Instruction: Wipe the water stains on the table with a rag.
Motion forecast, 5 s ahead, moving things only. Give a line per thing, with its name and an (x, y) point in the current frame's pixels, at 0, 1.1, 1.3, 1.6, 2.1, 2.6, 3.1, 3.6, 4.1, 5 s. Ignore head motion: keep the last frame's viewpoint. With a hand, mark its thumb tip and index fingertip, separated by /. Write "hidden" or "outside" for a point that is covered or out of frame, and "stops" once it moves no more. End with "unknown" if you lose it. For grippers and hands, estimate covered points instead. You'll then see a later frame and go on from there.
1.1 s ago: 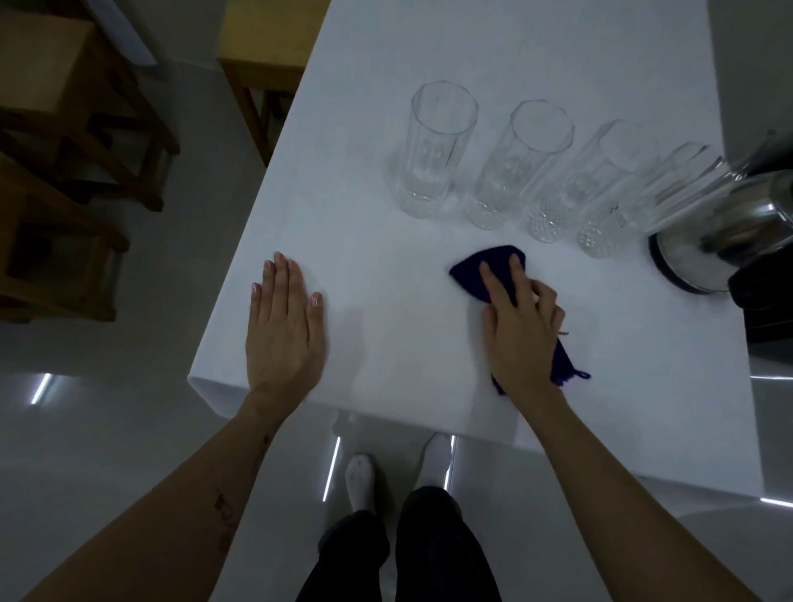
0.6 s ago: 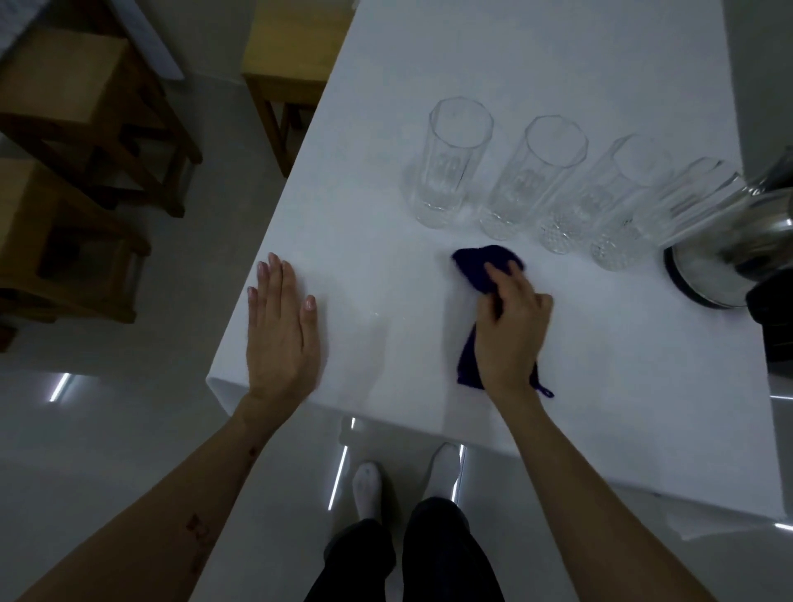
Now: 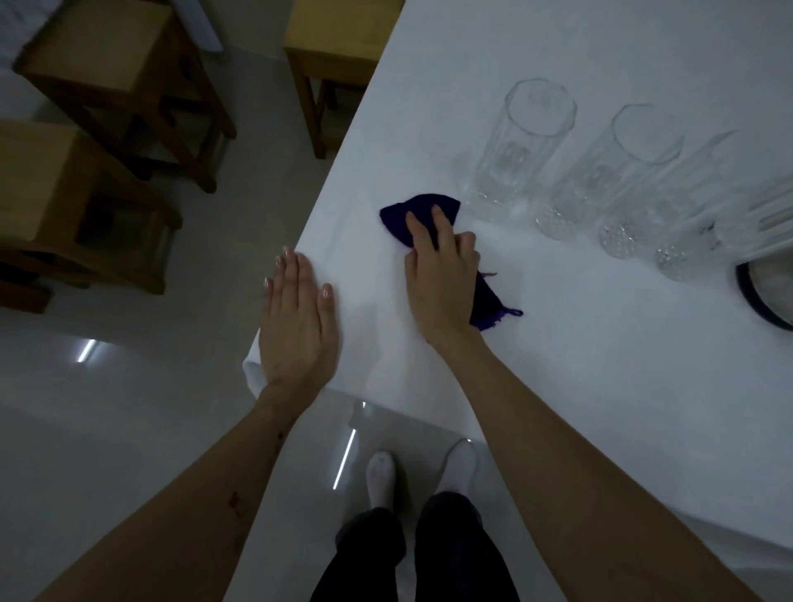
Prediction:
dark purple rag: (446, 258) (423, 279) (441, 339) (441, 289) (583, 343) (430, 265) (467, 334) (397, 339) (550, 356) (585, 397)
left hand: (324, 286)/(295, 254) (318, 287)/(294, 254) (317, 287)/(293, 253) (315, 286)/(294, 253) (318, 289)/(294, 254) (319, 288)/(294, 253) (316, 289)/(293, 255) (309, 289)/(294, 257) (323, 295)/(305, 259) (492, 315)/(471, 280)
right hand: (420, 255)/(417, 222) (389, 279)/(381, 246) (422, 358)/(395, 328) (412, 289)/(396, 258) (562, 327)/(571, 293) (416, 259)/(417, 219) (454, 348)/(424, 323) (374, 352)/(357, 317) (524, 343)/(522, 305) (567, 399)/(554, 358)

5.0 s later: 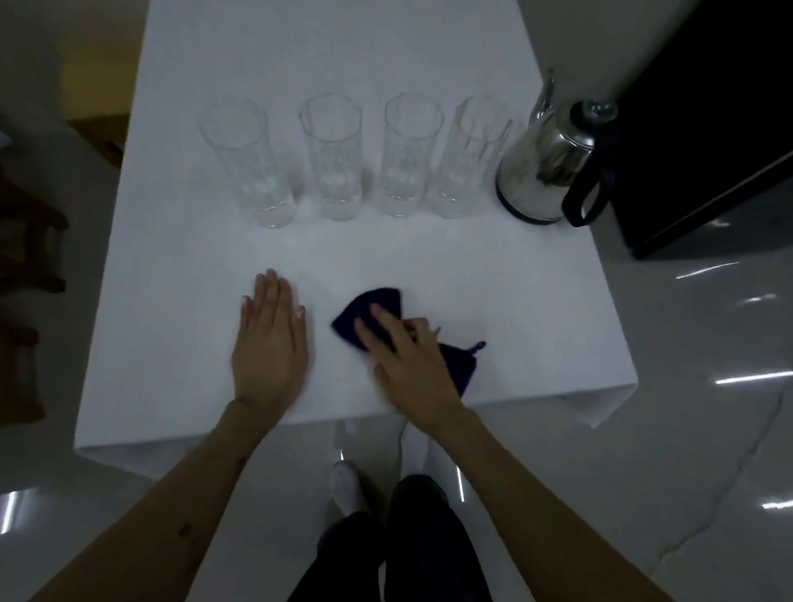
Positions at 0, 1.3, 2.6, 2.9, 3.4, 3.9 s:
dark purple rag: (405, 343) (409, 278) (345, 308) (280, 377) (515, 355) (564, 304)
left hand: (295, 308)/(276, 284) (247, 319)/(228, 290) (137, 344)/(116, 322) (127, 346)/(115, 323) (182, 334)/(147, 322) (526, 277)/(507, 250)
right hand: (389, 350)/(373, 321) (384, 281)/(389, 244) (325, 315)/(307, 289) (268, 395)/(242, 371) (522, 350)/(512, 314) (562, 294)/(559, 274)

